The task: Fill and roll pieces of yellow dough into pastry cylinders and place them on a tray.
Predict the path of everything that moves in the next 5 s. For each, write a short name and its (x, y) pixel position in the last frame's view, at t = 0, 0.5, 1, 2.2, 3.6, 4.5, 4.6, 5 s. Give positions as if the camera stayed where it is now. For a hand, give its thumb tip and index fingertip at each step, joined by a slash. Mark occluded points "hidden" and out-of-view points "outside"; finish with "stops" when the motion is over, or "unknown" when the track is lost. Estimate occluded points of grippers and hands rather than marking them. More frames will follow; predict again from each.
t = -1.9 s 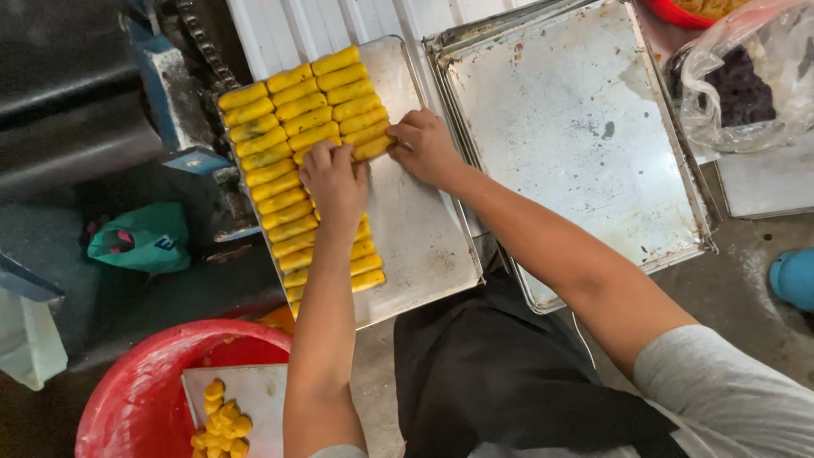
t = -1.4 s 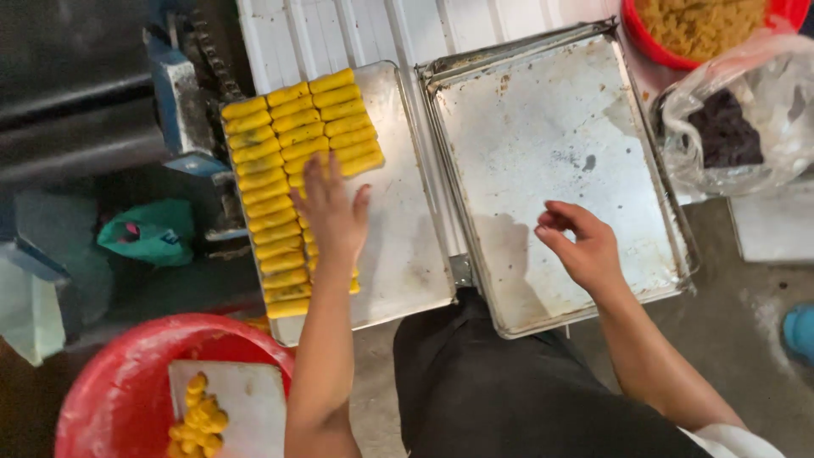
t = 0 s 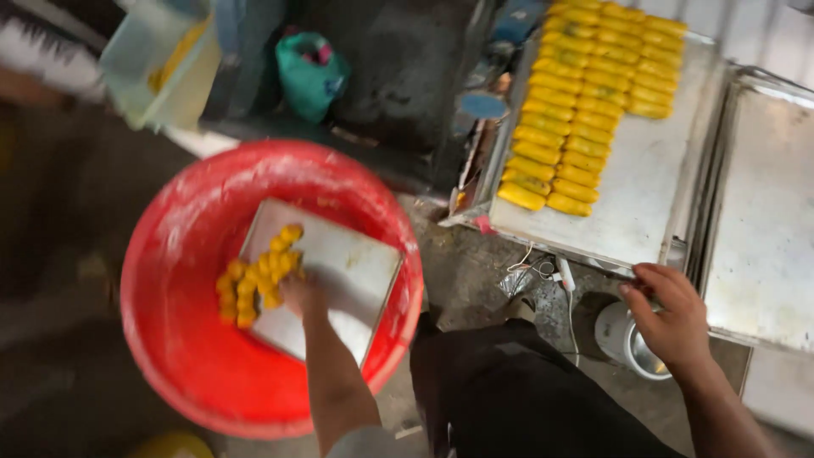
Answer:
yellow dough piece: (291, 266) (413, 205) (766, 267) (804, 321) (764, 314) outside (812, 280) (761, 258)
small lump of dark purple filling: hidden hidden hidden hidden outside outside (808, 279) (758, 252)
left hand: (309, 272)/(295, 273) (387, 216)/(390, 206) (754, 250)/(758, 254) (809, 326)/(798, 313) (766, 316)/(764, 299) outside outside/(809, 257) (762, 243)/(765, 235)
right hand: (625, 291)/(636, 270) (629, 258)/(643, 236) (780, 275)/(764, 283) outside outside outside outside outside

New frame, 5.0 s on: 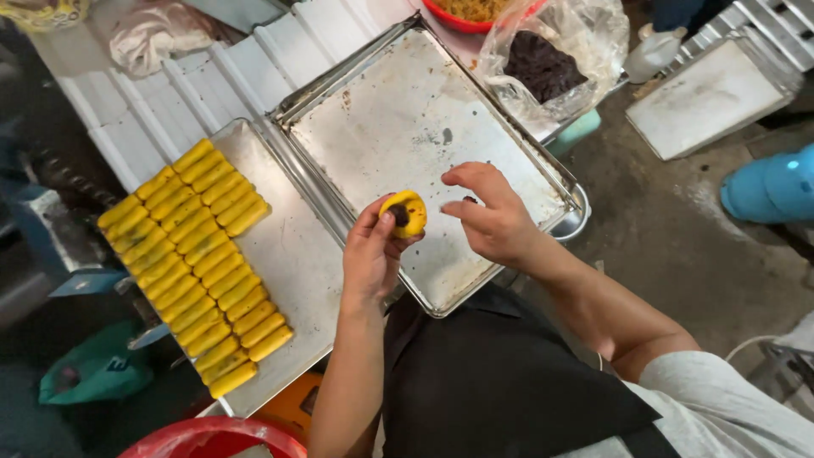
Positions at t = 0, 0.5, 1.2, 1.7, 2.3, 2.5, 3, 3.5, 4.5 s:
yellow dough piece: (404, 214) (429, 212) (437, 210) (417, 206) (422, 215) (418, 202) stops
small lump of dark purple filling: (398, 214) (425, 212) (433, 211) hidden hidden hidden hidden hidden hidden
left hand: (388, 214)/(391, 195) (418, 214)/(409, 194) (443, 245)/(415, 188) (416, 199)/(422, 201) (439, 160)/(414, 136) (408, 144)/(403, 130) (471, 261)/(441, 223) (429, 243)/(414, 213) (420, 242)/(422, 228)
right hand: (458, 198)/(441, 210) (473, 201)/(448, 161) (456, 230)/(441, 183) (447, 215)/(456, 183) (449, 175)/(450, 161) (449, 167)/(452, 159) (378, 189)/(392, 188) (417, 177)/(410, 163) (443, 240)/(432, 233)

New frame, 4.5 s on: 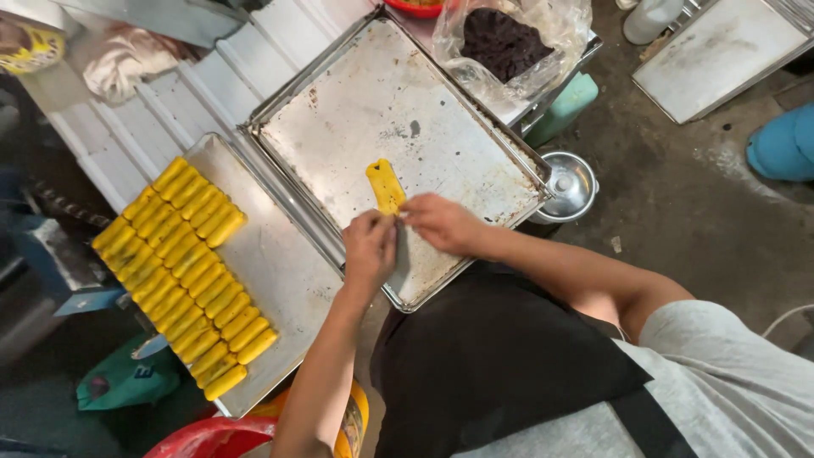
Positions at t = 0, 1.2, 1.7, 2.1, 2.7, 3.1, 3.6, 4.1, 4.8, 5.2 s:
yellow dough piece: (385, 187) (384, 195) (392, 206) (404, 229) (372, 209) (347, 148) (358, 176) (369, 204) hidden hidden
left hand: (394, 230)/(395, 216) (386, 208)/(374, 190) (396, 218)/(385, 193) (407, 233)/(404, 212) (394, 226)/(356, 192) (347, 81)/(302, 61) (381, 166)/(353, 146) (397, 233)/(363, 200) (391, 206)/(360, 176) (361, 144)/(334, 116)
right hand: (414, 226)/(403, 221) (390, 207)/(387, 183) (404, 206)/(393, 185) (412, 169)/(406, 159) (419, 163)/(412, 145) (417, 172)/(404, 154) (420, 174)/(409, 155) (418, 168)/(409, 151) (411, 174)/(401, 162) (415, 167)/(408, 155)

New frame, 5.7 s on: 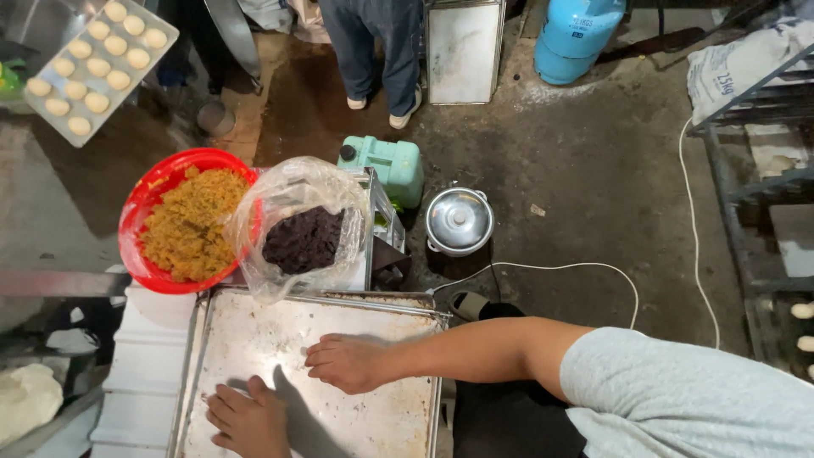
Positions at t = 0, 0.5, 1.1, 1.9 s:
left hand: (256, 380)/(219, 389) (314, 450)/(268, 439) (310, 430)/(294, 418) (347, 373)/(298, 381)
right hand: (326, 378)/(314, 374) (328, 375)/(314, 358) (315, 406)/(300, 400) (316, 357)/(299, 349)

